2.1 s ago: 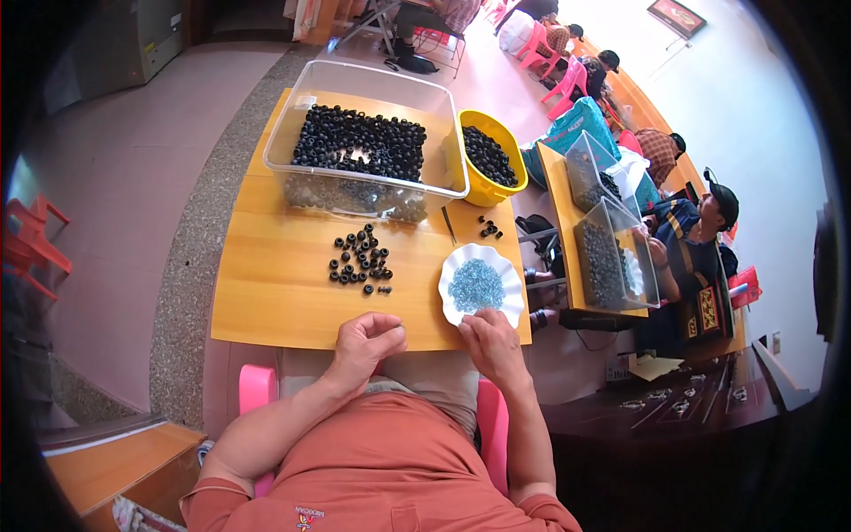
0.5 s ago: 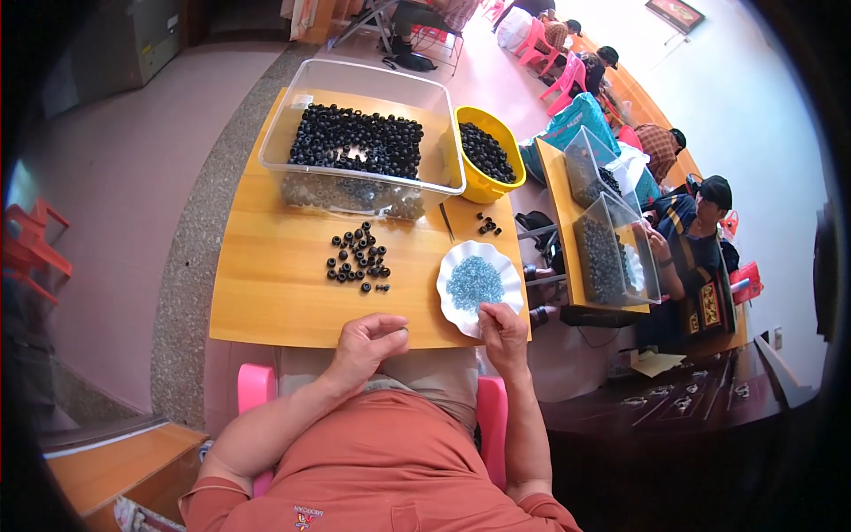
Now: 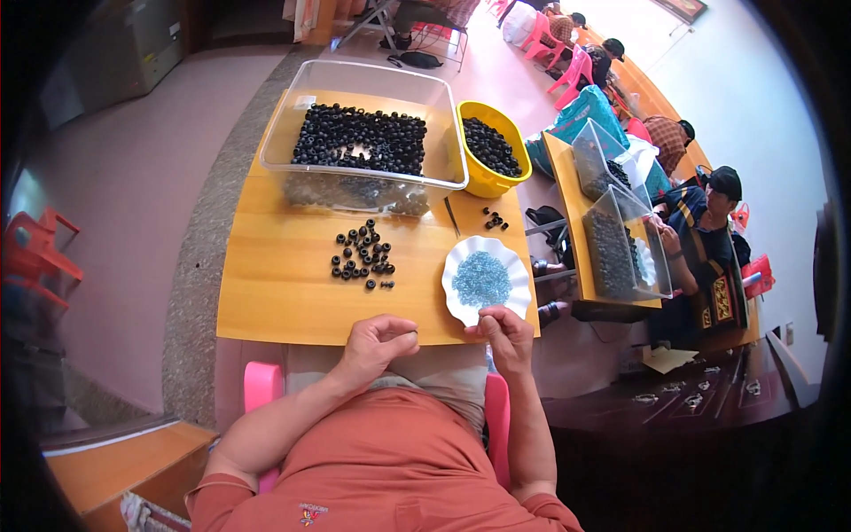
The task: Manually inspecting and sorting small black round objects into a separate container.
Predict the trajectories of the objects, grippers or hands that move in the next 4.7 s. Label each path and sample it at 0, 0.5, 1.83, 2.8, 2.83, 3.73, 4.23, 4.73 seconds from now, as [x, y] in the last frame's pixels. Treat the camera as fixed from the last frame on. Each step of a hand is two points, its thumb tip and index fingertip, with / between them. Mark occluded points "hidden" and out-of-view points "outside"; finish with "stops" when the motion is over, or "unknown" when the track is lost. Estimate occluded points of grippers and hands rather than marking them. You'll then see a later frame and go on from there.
small black ring piece: [384, 285] [384, 285] [385, 284] [411, 297] [411, 298] [411, 318] [415, 323] [417, 325]
right hand: [482, 319]/[478, 315] [427, 337]/[423, 334] [395, 290]/[394, 279] [417, 301]/[417, 294] [419, 302]/[417, 295] [419, 323]/[416, 315] [426, 331]/[422, 316] [426, 335]/[424, 321]

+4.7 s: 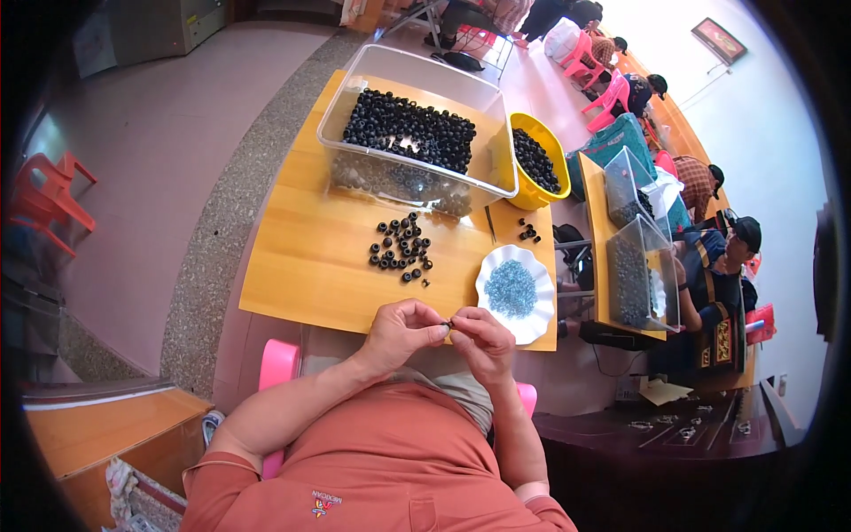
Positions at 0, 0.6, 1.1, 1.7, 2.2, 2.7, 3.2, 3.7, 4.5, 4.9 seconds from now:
small black ring piece: [449, 323] [451, 327] [450, 326] [444, 321] [443, 322] [444, 315] [526, 250] hidden hidden hidden
left hand: [443, 329]/[441, 323] [444, 335]/[442, 326] [442, 331]/[436, 323] [440, 330]/[432, 324] [439, 329]/[430, 320] [439, 324]/[432, 317] [436, 321]/[432, 319] [433, 323]/[430, 321] [437, 322]/[434, 320] [432, 313]/[429, 311]
right hand: [453, 334]/[455, 320] [456, 334]/[454, 324] [448, 341]/[456, 322] [443, 339]/[452, 322] [440, 333]/[450, 318] [442, 330]/[451, 313] [517, 259]/[527, 245] [550, 177]/[560, 166] [431, 271]/[435, 260] [439, 281]/[446, 267]

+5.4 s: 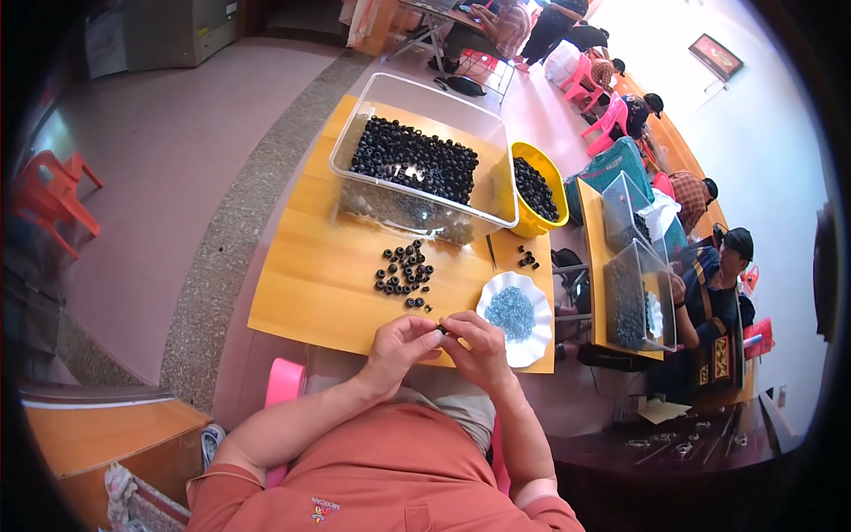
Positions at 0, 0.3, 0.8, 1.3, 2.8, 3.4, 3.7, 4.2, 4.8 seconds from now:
left hand: [434, 333]/[434, 328] [431, 333]/[433, 329] [432, 333]/[435, 332] [432, 336]/[437, 334] [447, 359]/[452, 353] [461, 381]/[467, 372] [461, 380]/[466, 371] [457, 372]/[461, 361] [457, 368]/[458, 357]
right hand: [440, 339]/[443, 323] [437, 348]/[442, 331] [438, 347]/[446, 333] [439, 349]/[449, 331] [489, 341]/[492, 333] [430, 315]/[434, 300] [422, 314]/[426, 295] [431, 311]/[433, 308] [434, 315]/[438, 301]

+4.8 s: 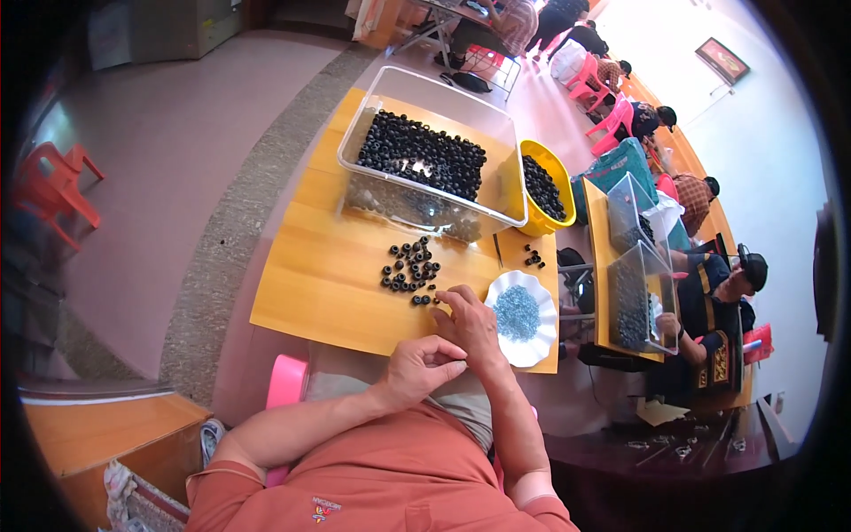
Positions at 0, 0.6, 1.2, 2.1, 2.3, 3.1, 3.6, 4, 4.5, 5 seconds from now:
right hand: [439, 311]/[443, 297] [512, 344]/[512, 333] [509, 344]/[508, 337] [505, 343]/[506, 335] [504, 343]/[505, 336] [514, 343]/[515, 334] [527, 337]/[518, 323] [517, 347]/[516, 339] [510, 356]/[514, 349] [504, 358]/[511, 348]

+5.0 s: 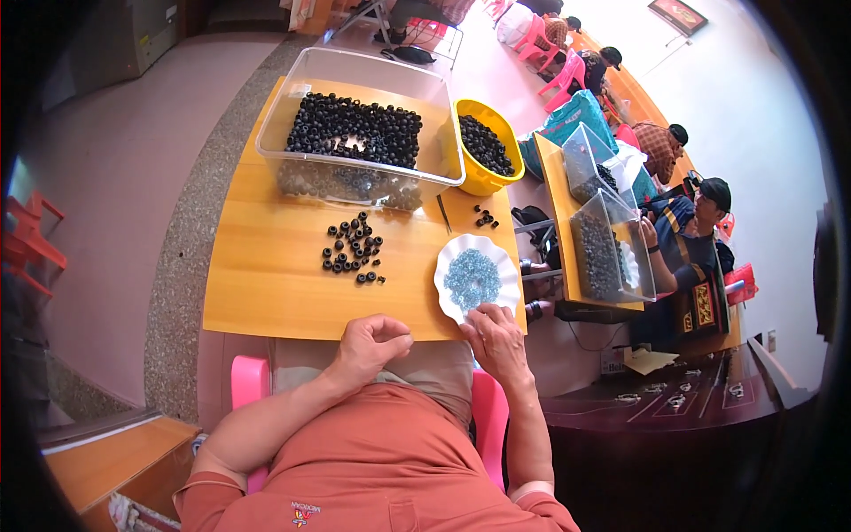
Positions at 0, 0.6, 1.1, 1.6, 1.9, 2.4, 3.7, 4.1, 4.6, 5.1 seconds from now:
right hand: [468, 327]/[474, 316] [471, 326]/[481, 314] [462, 329]/[471, 316] [457, 330]/[467, 311] [454, 329]/[466, 307] [453, 328]/[467, 307] [475, 344]/[468, 334] [480, 324]/[482, 318] stops

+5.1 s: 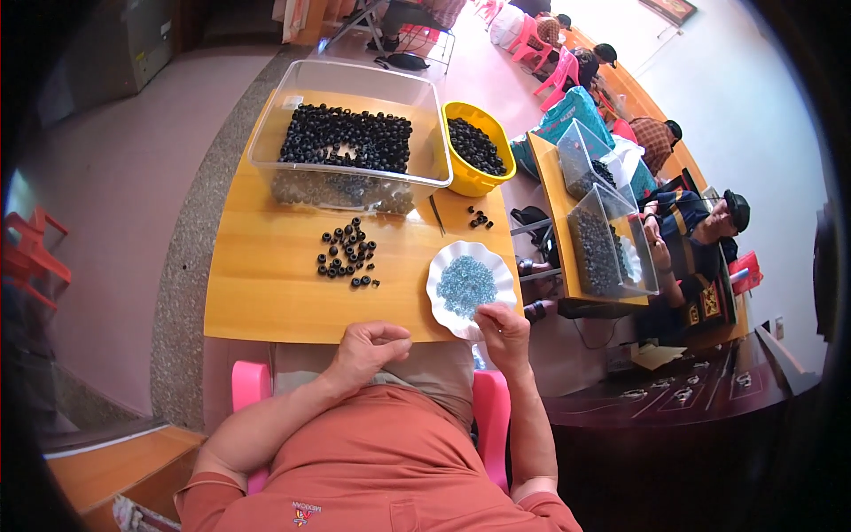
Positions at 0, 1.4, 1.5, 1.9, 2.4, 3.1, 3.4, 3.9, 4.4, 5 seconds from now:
tiny light blue bead: hidden [468, 317] [467, 316] [469, 314] [465, 319] [458, 325] [455, 328] hidden hidden [386, 319]
left hand: [406, 343]/[408, 338] [465, 321]/[462, 320] [464, 320]/[461, 319] [465, 318]/[461, 317] [467, 316]/[461, 312] [459, 323]/[461, 319] [454, 334]/[456, 325] [447, 350]/[442, 338] [416, 339]/[409, 332] [387, 322]/[377, 316]
right hand: [479, 318]/[480, 312] [469, 324]/[466, 319] [467, 325]/[467, 317] [468, 324]/[472, 316] [482, 314]/[481, 306] [476, 321]/[473, 318] [461, 329]/[459, 327] [455, 342]/[450, 341] [426, 347]/[418, 332] [382, 288]/[383, 275]

